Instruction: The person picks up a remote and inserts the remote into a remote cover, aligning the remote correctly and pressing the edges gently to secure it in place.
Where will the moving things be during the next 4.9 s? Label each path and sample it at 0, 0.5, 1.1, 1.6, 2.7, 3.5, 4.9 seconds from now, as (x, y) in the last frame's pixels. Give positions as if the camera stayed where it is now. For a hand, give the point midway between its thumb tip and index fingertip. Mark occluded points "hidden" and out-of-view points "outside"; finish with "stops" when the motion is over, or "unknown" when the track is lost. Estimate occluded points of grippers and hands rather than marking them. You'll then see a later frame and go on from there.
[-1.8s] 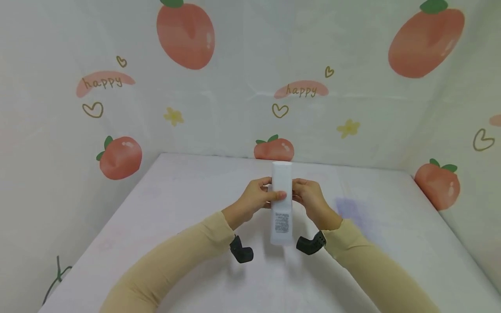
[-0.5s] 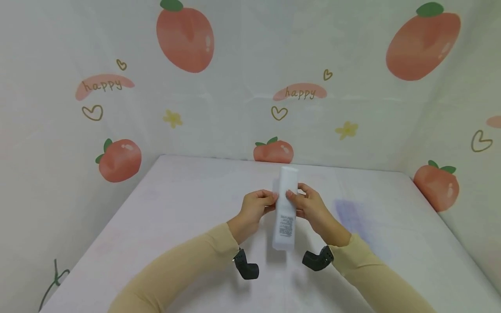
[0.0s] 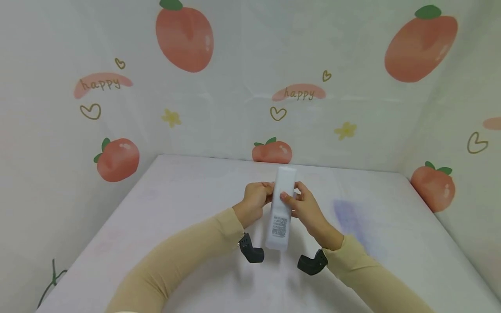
left hand: (274, 186) (271, 188) (279, 198) (277, 192) (280, 190) (275, 192) (281, 189)
right hand: (281, 191) (281, 192) (282, 191) (284, 195) (288, 186) (288, 184) (287, 191)

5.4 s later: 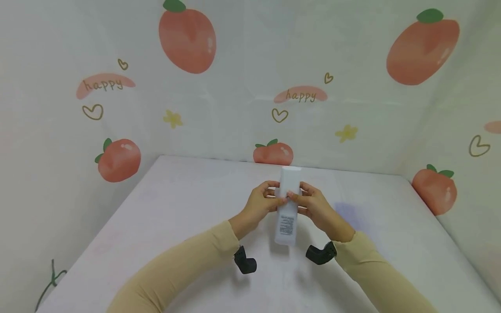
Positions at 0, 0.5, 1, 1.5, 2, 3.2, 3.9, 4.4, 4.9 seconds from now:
white remote in translucent cover: (288, 206) (282, 207) (277, 205) (278, 205) (280, 206) (286, 208) (276, 214) (279, 207) (281, 208)
left hand: (284, 194) (281, 196) (278, 191) (279, 190) (281, 194) (279, 197) (270, 191) (270, 190) (279, 196)
right hand: (287, 189) (289, 190) (285, 198) (287, 189) (285, 190) (287, 189) (275, 195) (279, 191) (281, 189)

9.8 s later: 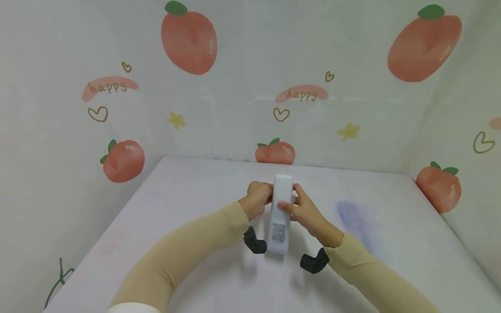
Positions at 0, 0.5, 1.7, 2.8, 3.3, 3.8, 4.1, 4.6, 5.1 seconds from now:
white remote in translucent cover: (280, 214) (289, 206) (278, 204) (281, 208) (279, 204) (278, 212) (284, 210) (282, 205) (279, 212)
left hand: (273, 190) (278, 184) (280, 189) (284, 193) (279, 189) (280, 196) (274, 195) (273, 191) (273, 188)
right hand: (279, 196) (289, 188) (283, 194) (289, 186) (286, 186) (282, 191) (288, 189) (283, 187) (279, 193)

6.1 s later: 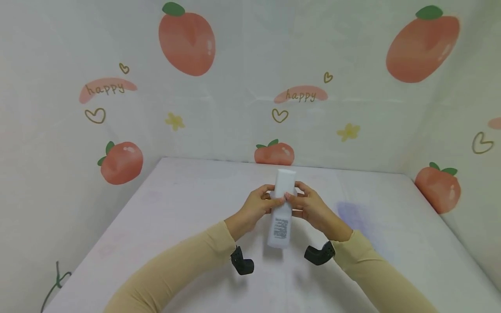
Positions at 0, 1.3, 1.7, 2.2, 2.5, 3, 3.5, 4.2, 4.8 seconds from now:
left hand: (281, 195) (285, 197) (283, 196) (283, 203) (284, 206) (274, 187) (277, 194) (276, 185) (278, 189)

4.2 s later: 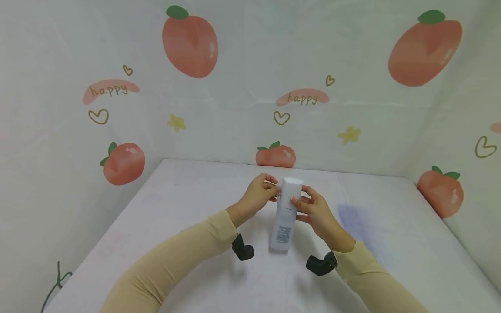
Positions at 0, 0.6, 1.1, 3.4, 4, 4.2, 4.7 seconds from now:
white remote in translucent cover: (286, 215) (286, 216) (286, 218) (275, 242) (286, 216) (285, 217) (281, 215)
left hand: (277, 187) (279, 191) (274, 191) (281, 156) (279, 186) stops
right hand: (291, 193) (292, 194) (289, 196) (274, 215) (287, 191) (285, 193) (287, 187)

